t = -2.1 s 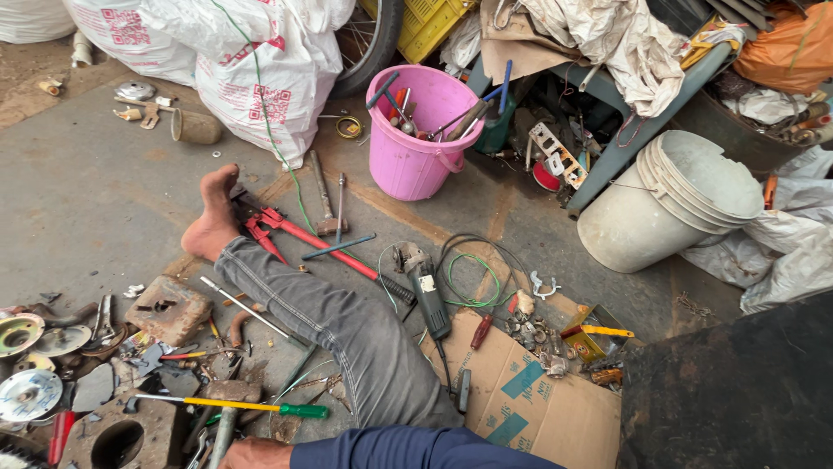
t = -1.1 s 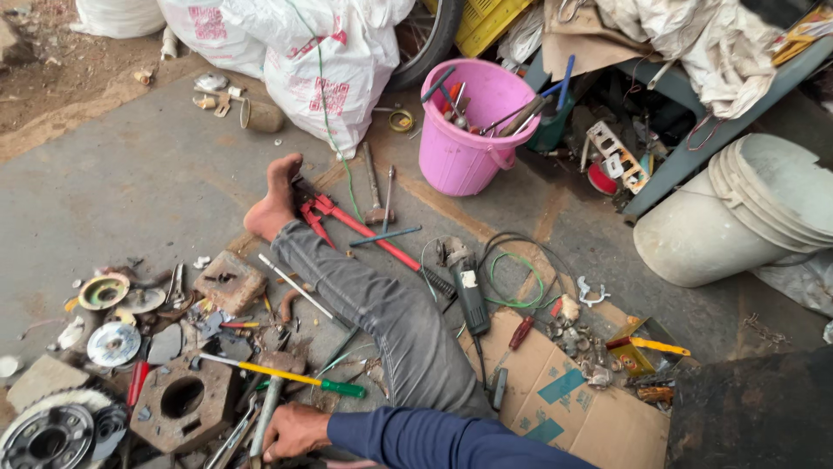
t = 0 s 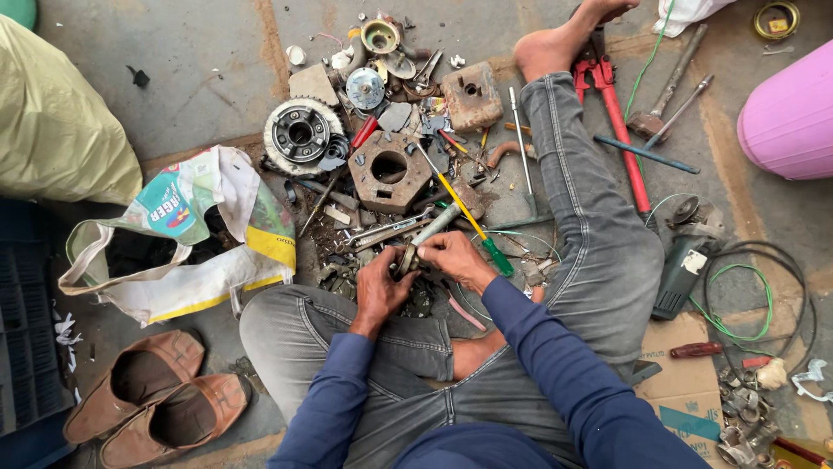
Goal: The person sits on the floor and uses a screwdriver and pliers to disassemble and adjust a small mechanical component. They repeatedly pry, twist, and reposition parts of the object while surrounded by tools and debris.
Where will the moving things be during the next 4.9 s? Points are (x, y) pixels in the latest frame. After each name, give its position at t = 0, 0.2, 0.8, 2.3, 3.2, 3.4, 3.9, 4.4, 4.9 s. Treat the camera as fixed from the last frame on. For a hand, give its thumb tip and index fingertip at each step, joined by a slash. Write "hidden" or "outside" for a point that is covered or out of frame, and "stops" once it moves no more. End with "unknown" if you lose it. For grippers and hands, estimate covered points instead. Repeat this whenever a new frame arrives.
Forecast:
small round brass-coloured mechanical component: (405, 262) (407, 260) (389, 249) (375, 260) (435, 262) (435, 251) (425, 244) stops
pliers with red and pink handles: (458, 304) (458, 304) (458, 304) (561, 178) (473, 269) (469, 268) stops
left hand: (418, 273)/(405, 250) (418, 272)/(405, 249) (406, 256)/(385, 244) (402, 263)/(372, 248) (457, 276)/(429, 253) (453, 271)/(426, 245) (443, 267)/(418, 234) (435, 270)/(413, 240) (446, 262)/(428, 230)
right hand: (417, 250)/(415, 253) (418, 249)/(418, 252) (444, 231)/(448, 220) (517, 209)/(511, 194) (491, 302)/(480, 296) (488, 300)/(477, 296) (480, 291)/(477, 290) (478, 288)/(479, 265) (481, 298)/(479, 299)

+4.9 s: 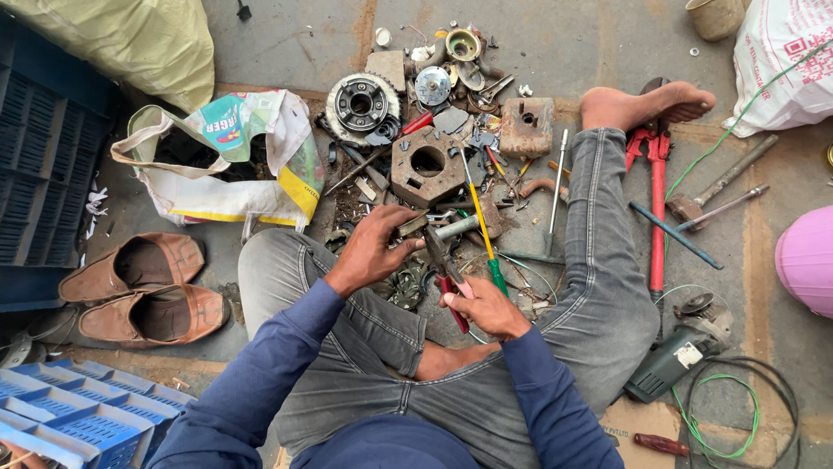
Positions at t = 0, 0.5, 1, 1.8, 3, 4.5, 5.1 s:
small round brass-coloured mechanical component: (411, 228) (408, 226) (408, 227) (406, 227) (407, 226) (379, 211) (378, 211)
left hand: (423, 246)/(418, 213) (417, 243)/(413, 214) (417, 245)/(416, 214) (413, 245)/(411, 219) (407, 245)/(413, 215) (394, 225)/(383, 209) (378, 216)/(381, 207)
right hand: (447, 298)/(446, 300) (452, 293)/(454, 281) (450, 302)/(443, 301) (461, 280)/(466, 263) (446, 299)/(439, 294) (437, 289)/(431, 277) (433, 291)/(442, 274)

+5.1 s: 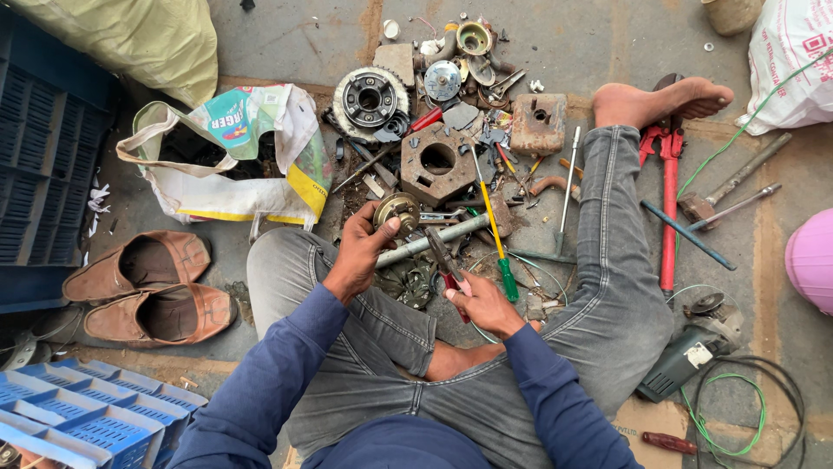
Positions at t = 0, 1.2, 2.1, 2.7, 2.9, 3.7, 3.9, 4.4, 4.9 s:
small round brass-coloured mechanical component: (397, 214) (405, 227) (412, 243) (413, 240) (413, 240) (407, 242) (407, 240) (392, 233) (389, 242)
pliers with red and pink handles: (449, 267) (447, 270) (455, 269) (451, 276) (451, 276) (447, 293) (446, 294) (450, 273) (436, 268)
left hand: (398, 219)/(400, 209) (404, 234)/(411, 224) (414, 248)/(413, 233) (421, 260)/(417, 226) (423, 258)/(417, 231) (413, 263)/(420, 233) (413, 260)/(420, 231) (404, 249)/(398, 222) (402, 257)/(396, 231)
right hand: (449, 294)/(458, 276) (447, 295)/(448, 293) (470, 293)/(475, 271) (454, 301)/(463, 278) (453, 301)/(460, 280) (455, 318)/(432, 306) (455, 319)/(431, 307) (452, 301)/(443, 279) (429, 284)/(450, 271)

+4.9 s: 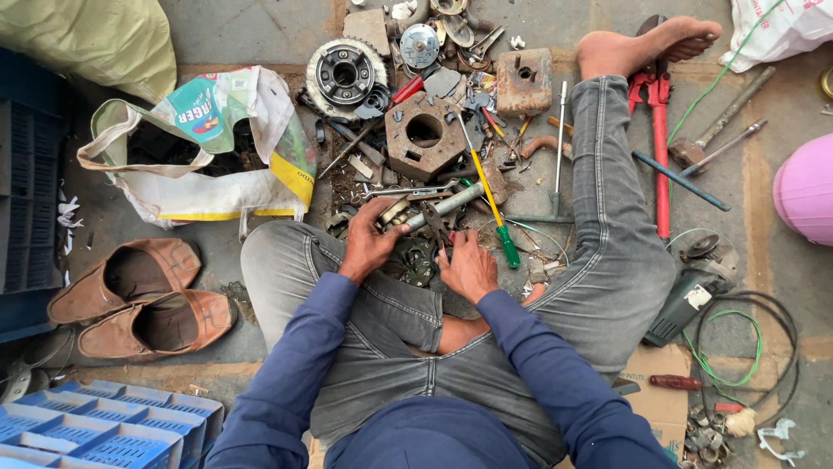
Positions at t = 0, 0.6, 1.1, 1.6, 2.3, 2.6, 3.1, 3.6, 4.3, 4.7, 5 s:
small round brass-coloured mechanical component: (394, 215) (403, 232) (408, 230) (407, 230) (414, 228) (412, 225) stops
left hand: (409, 229)/(400, 203) (414, 249)/(408, 218) (417, 247)/(410, 218) (421, 246)/(414, 218) stops
right hand: (438, 255)/(457, 239) (421, 232)/(423, 228) (424, 231)/(425, 228) (426, 229)/(426, 228) (429, 224)/(429, 219) (429, 220)/(430, 218) (424, 220)/(425, 216) (427, 222)/(427, 220) stops

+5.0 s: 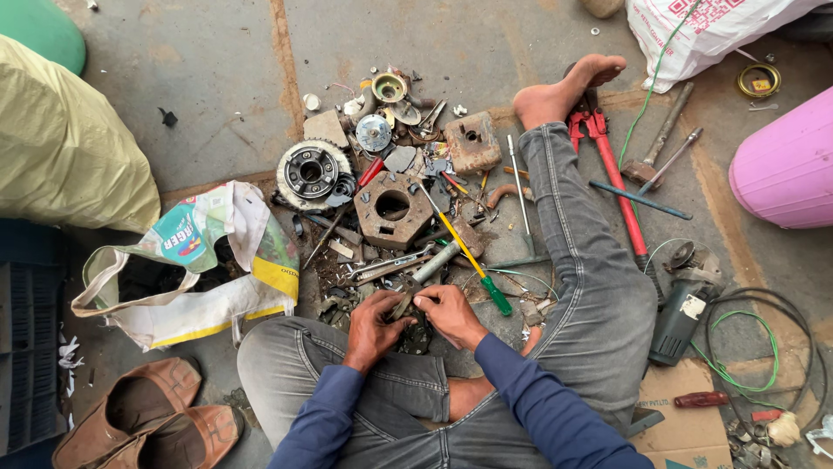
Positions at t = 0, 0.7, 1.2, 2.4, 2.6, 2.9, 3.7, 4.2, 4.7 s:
small round brass-coloured mechanical component: (398, 307) (397, 306) (399, 308) (403, 307) (403, 307) (400, 307) (397, 305) (377, 291) (375, 289)
pliers with red and pink handles: hidden hidden (437, 331) (437, 331) (437, 331) (437, 331) (437, 331) (423, 304) (431, 317)
left hand: (414, 320)/(402, 296) (414, 320)/(402, 296) (414, 322)/(403, 299) (415, 323)/(405, 300) (414, 324)/(404, 301) (415, 324)/(403, 301) (411, 316)/(394, 295) (384, 295)/(382, 281) (389, 298)/(379, 280)
right hand: (417, 300)/(415, 300) (417, 300)/(417, 299) (417, 303)/(417, 304) (419, 305)/(418, 306) (417, 307)/(417, 308) (417, 304)/(416, 307) (421, 300)/(423, 295) (431, 320)/(443, 305) (436, 336)/(427, 323)

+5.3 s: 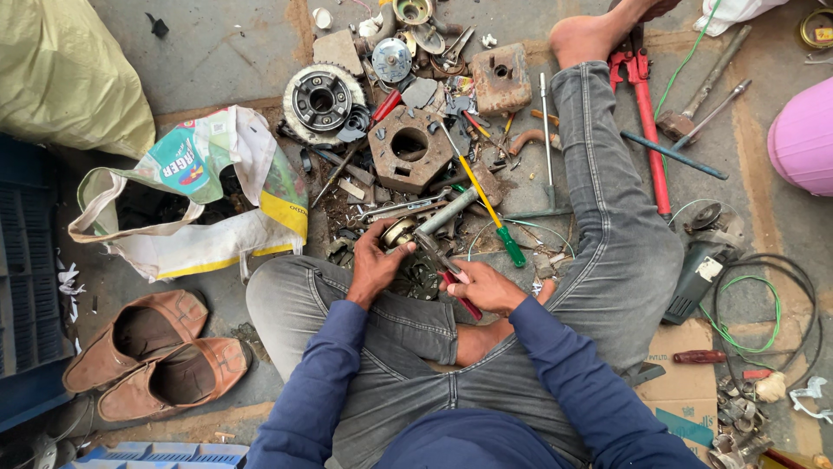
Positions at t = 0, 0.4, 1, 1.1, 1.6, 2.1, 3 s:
pliers with red and pink handles: (449, 270) (447, 263) (447, 264) (449, 270) (448, 255) (444, 275) (432, 268)
left hand: (415, 245)/(400, 223) (417, 244)/(402, 222) (417, 247)/(402, 225) (417, 247)/(401, 226) (412, 242)/(393, 220) (411, 242)/(407, 221) (399, 238)/(396, 221)
right hand: (451, 289)/(443, 279) (451, 286)/(447, 265) (449, 290)/(445, 268) (447, 291)/(440, 275) (460, 281)/(453, 249) (450, 295)/(436, 289) (438, 287)/(433, 278)

